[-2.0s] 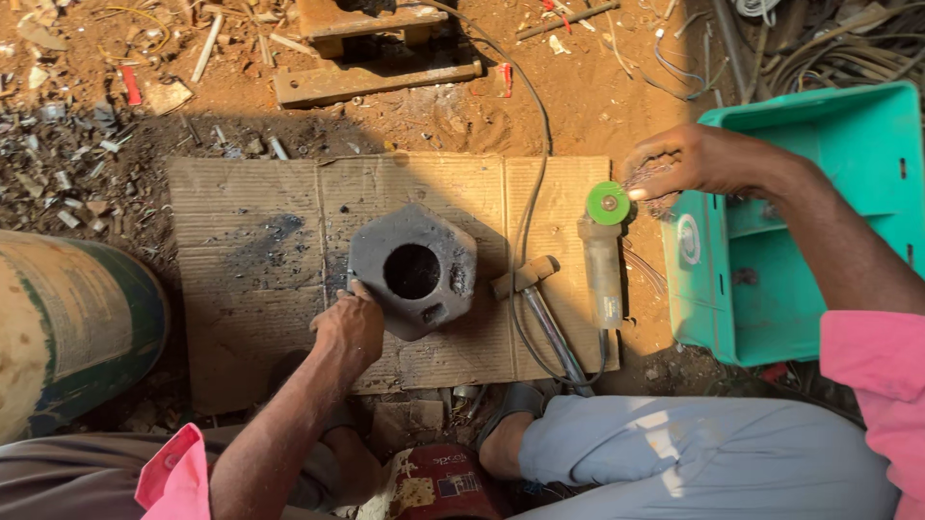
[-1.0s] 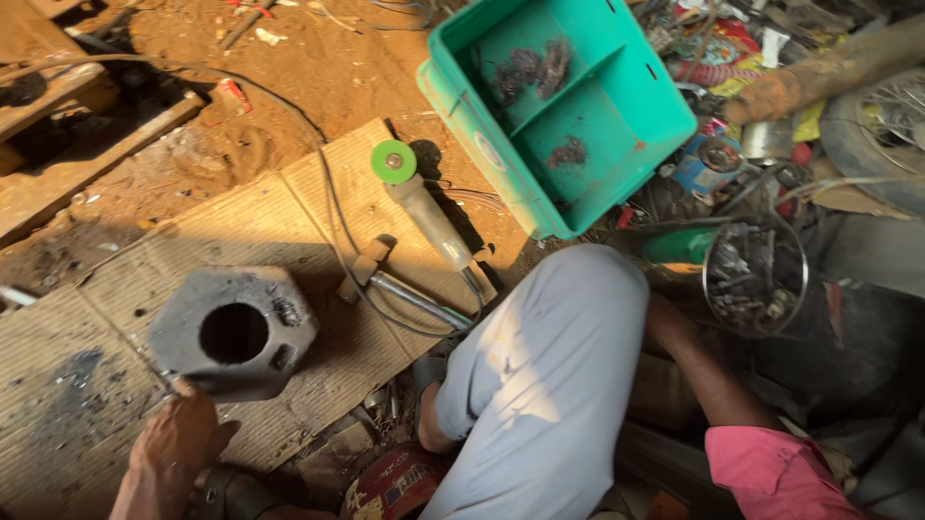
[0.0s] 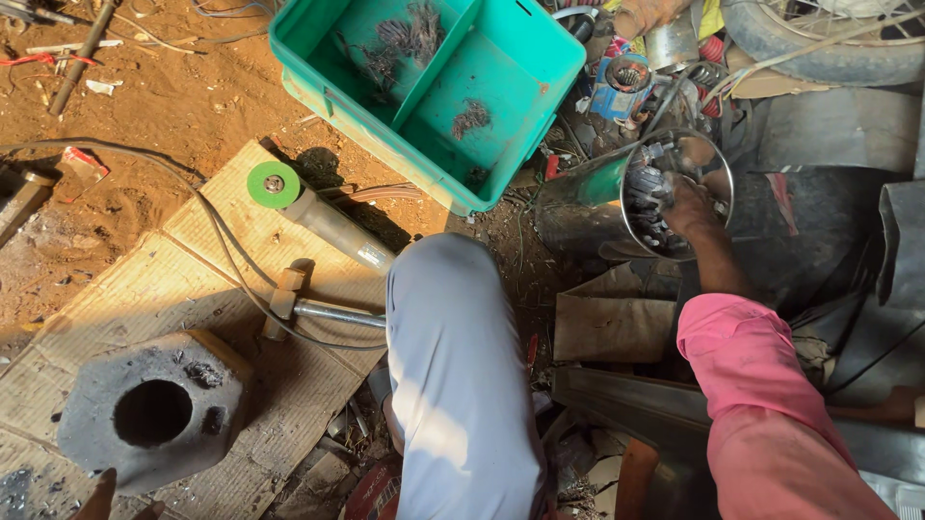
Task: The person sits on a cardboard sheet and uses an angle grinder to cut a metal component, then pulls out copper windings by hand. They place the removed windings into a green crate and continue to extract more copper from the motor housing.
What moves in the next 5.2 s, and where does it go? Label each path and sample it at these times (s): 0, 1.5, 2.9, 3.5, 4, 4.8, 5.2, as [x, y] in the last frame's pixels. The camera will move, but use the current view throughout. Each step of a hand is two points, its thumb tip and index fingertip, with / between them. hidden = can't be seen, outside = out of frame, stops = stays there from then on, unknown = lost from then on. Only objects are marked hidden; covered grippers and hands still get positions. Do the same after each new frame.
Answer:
metal motor armature with shaft: [653, 188] [457, 145] [197, 434] [177, 424] [243, 396] [263, 416] [212, 460]
right hand: [656, 200]/[664, 160] [484, 135]/[509, 121] [214, 431]/[223, 405] [225, 419]/[236, 393] [262, 386]/[277, 363] [281, 407]/[282, 389] [255, 433]/[250, 411]

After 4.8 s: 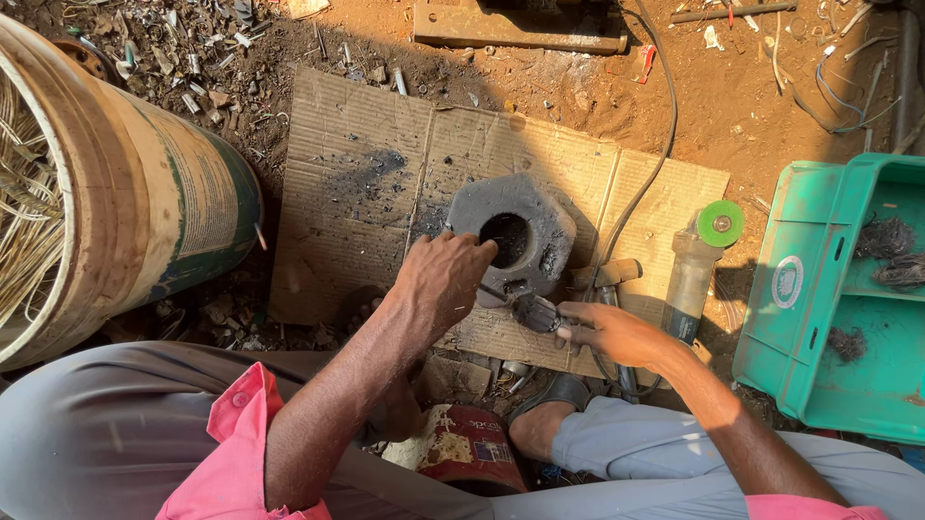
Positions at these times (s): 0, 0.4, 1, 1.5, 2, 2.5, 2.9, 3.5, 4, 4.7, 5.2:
metal motor armature with shaft: [535, 312] [527, 311] [547, 289] [560, 270] [576, 258] [579, 261] [558, 268] [558, 268] [563, 266] [555, 268] [555, 270]
left hand: [462, 281]/[482, 257] [483, 310]/[502, 291] [496, 322]/[514, 284] [516, 294]/[523, 276] [530, 304]/[534, 267] [529, 295]/[532, 274] [537, 312]/[529, 252] [557, 311]/[543, 254] [545, 303]/[544, 258] [542, 310]/[535, 259] [570, 363]/[549, 283]
right hand: [561, 334]/[557, 316] [549, 331]/[543, 304] [578, 304]/[570, 274] [605, 283]/[592, 257] [618, 254]/[608, 228] [588, 284]/[603, 224] [563, 297]/[589, 226] [562, 292]/[581, 225] [581, 263]/[562, 268] [560, 284]/[558, 247] [565, 275]/[572, 251]

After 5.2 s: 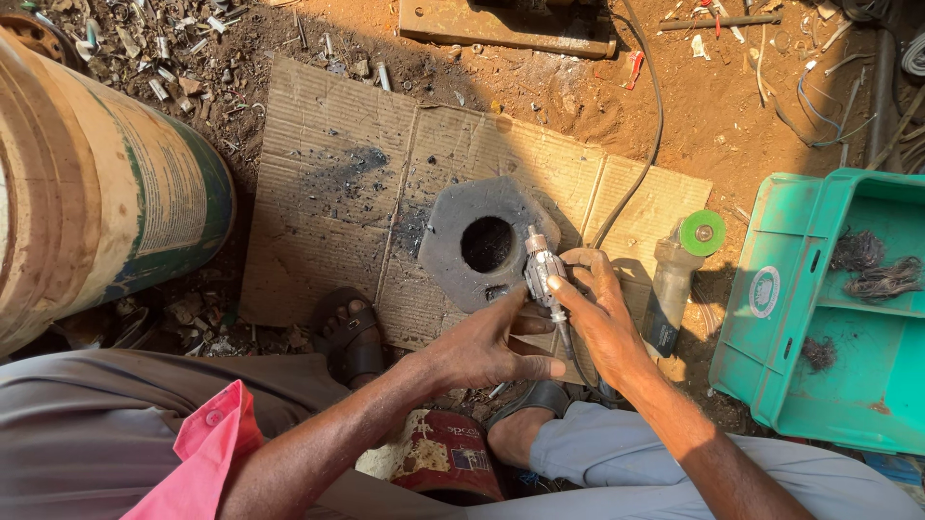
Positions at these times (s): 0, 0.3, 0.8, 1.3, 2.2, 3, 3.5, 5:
metal motor armature with shaft: [545, 276] [548, 280] [530, 280] [526, 278] [531, 280] [529, 280] [529, 280] [540, 281]
left hand: [559, 374]/[538, 289] [472, 372]/[469, 341] [449, 353]/[436, 325] [450, 337]/[433, 313] [446, 339]/[431, 309] [442, 342]/[427, 313] [445, 322]/[429, 319] [442, 327]/[434, 312]
right hand: [556, 282]/[562, 256] [548, 304]/[555, 264] [539, 305]/[539, 262] [530, 289]/[526, 269] [547, 286]/[548, 276] [542, 296]/[546, 275] [538, 294]/[543, 284] [546, 294]/[550, 273]

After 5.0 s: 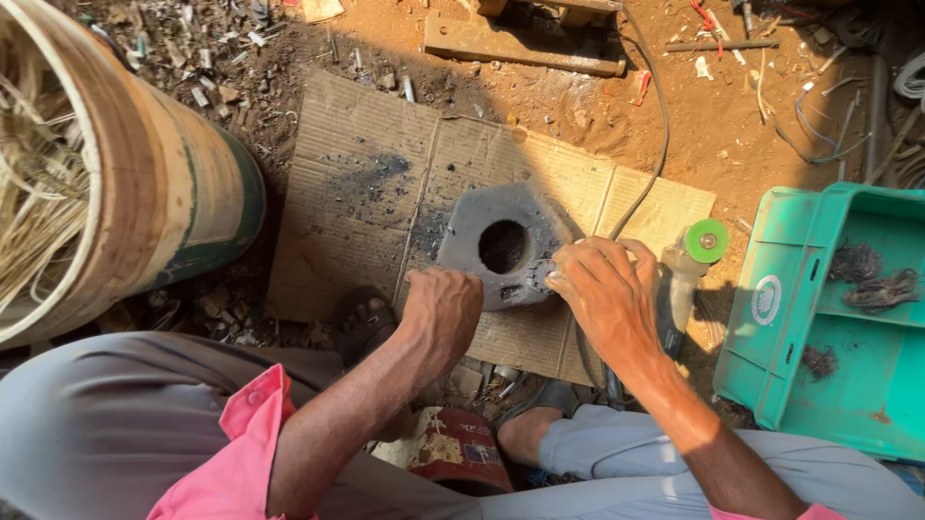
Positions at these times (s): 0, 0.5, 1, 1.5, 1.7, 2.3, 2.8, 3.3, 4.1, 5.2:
metal motor armature with shaft: [546, 274] [540, 287] [541, 283] [542, 282] [545, 286] [549, 295] [529, 268] [520, 259] [525, 257] [502, 276]
left hand: [450, 322]/[443, 307] [457, 316]/[444, 310] [458, 319]/[446, 315] [463, 317]/[457, 320] [466, 297]/[468, 296] [548, 281]/[545, 301] [509, 242]/[527, 255] [492, 238]/[512, 252] [498, 257]/[475, 269] [497, 296]/[484, 261]
right hand: [551, 288]/[556, 267] [546, 292]/[550, 273] [548, 290]/[553, 271] [553, 273]/[553, 262] [581, 250]/[578, 257] [593, 235]/[572, 261] [577, 245]/[553, 254] [559, 262]/[543, 269] [551, 281]/[538, 303] [628, 284]/[641, 261]

